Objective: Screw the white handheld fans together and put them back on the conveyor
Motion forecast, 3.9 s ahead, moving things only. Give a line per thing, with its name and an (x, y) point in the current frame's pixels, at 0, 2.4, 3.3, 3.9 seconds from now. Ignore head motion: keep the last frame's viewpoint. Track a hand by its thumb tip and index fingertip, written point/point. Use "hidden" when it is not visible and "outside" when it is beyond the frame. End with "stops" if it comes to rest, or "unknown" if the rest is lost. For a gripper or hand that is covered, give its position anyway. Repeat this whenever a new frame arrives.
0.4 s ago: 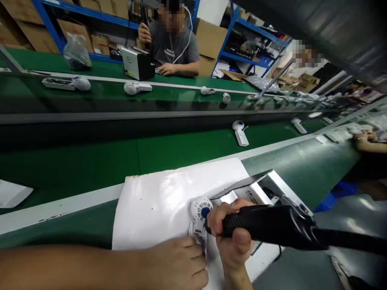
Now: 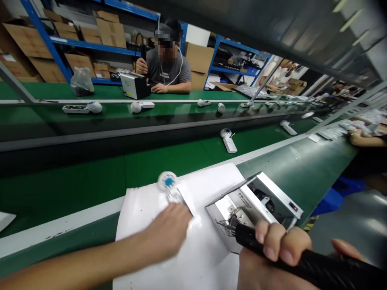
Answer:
black electric screwdriver: hidden (254, 243) (254, 237) (284, 243)
white handheld fan: (175, 196) (65, 179) (65, 179) hidden
white handheld fan: (228, 140) (197, 233) stops
left hand: (183, 226)/(184, 226) outside outside outside

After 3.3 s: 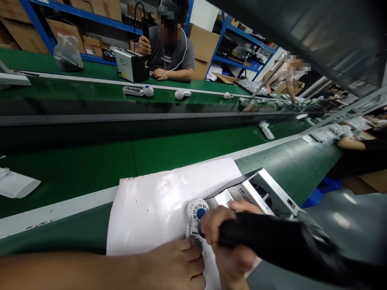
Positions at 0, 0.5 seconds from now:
black electric screwdriver: (269, 239) (302, 246)
right hand: (274, 279)/(243, 210) (351, 287)/(297, 222)

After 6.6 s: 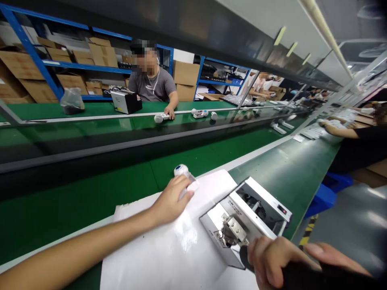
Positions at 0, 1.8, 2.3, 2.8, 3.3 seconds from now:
black electric screwdriver: (305, 275) (264, 249) (239, 244) (226, 225) (268, 259)
white handheld fan: (186, 178) (191, 244) stops
left hand: (192, 189)/(192, 194) outside outside outside outside
right hand: (322, 252)/(280, 259) outside/(260, 224) (267, 270)/(238, 219) (211, 234)/(207, 217) (299, 283)/(270, 224)

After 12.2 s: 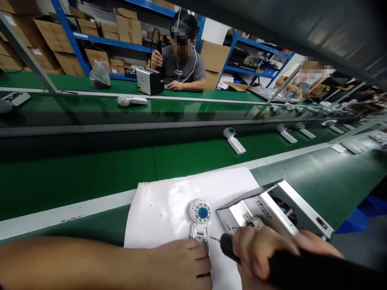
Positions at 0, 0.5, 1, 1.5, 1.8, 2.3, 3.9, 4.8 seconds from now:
black electric screwdriver: (293, 267) (254, 227) (232, 216) (326, 255) (287, 248) (260, 220) outside (243, 229)
white handheld fan: (200, 229) (194, 228) (196, 225) (198, 228) (197, 228) (198, 229) (69, 179) (69, 179)
white handheld fan: (233, 141) (233, 141) (233, 141) (233, 141) (233, 141) (233, 141) (201, 232) (198, 238)
left hand: outside/(199, 285) outside/(201, 282) outside/(198, 287) outside/(199, 286) outside/(198, 286) outside/(201, 288) outside/(198, 287) outside
right hand: (324, 279)/(271, 242) (245, 252)/(227, 207) (208, 226)/(209, 203) (368, 279)/(328, 232) (316, 276)/(274, 224) (241, 223)/(235, 207) outside/(322, 279) (211, 235)/(213, 213)

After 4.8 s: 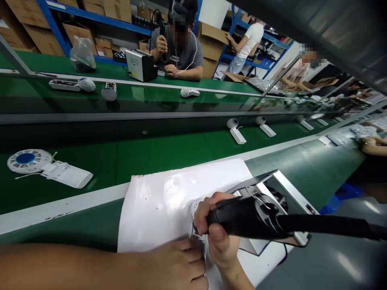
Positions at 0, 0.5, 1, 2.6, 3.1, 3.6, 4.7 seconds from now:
black electric screwdriver: (242, 218) (339, 249) (295, 249) (319, 265) (309, 258) (299, 252) (311, 257)
white handheld fan: (196, 228) (201, 228) (200, 227) (134, 153) stops
white handheld fan: (236, 131) (236, 131) (236, 131) (236, 131) (205, 148) (210, 227) (207, 227)
left hand: (206, 289)/(195, 282) (205, 289)/(197, 283) outside/(196, 284) (185, 164)/(184, 162) (205, 169)/(202, 169) outside/(204, 277) outside/(204, 279)
right hand: (211, 226)/(211, 203) (372, 258)/(341, 224) (318, 271)/(276, 225) outside/(306, 231) unknown

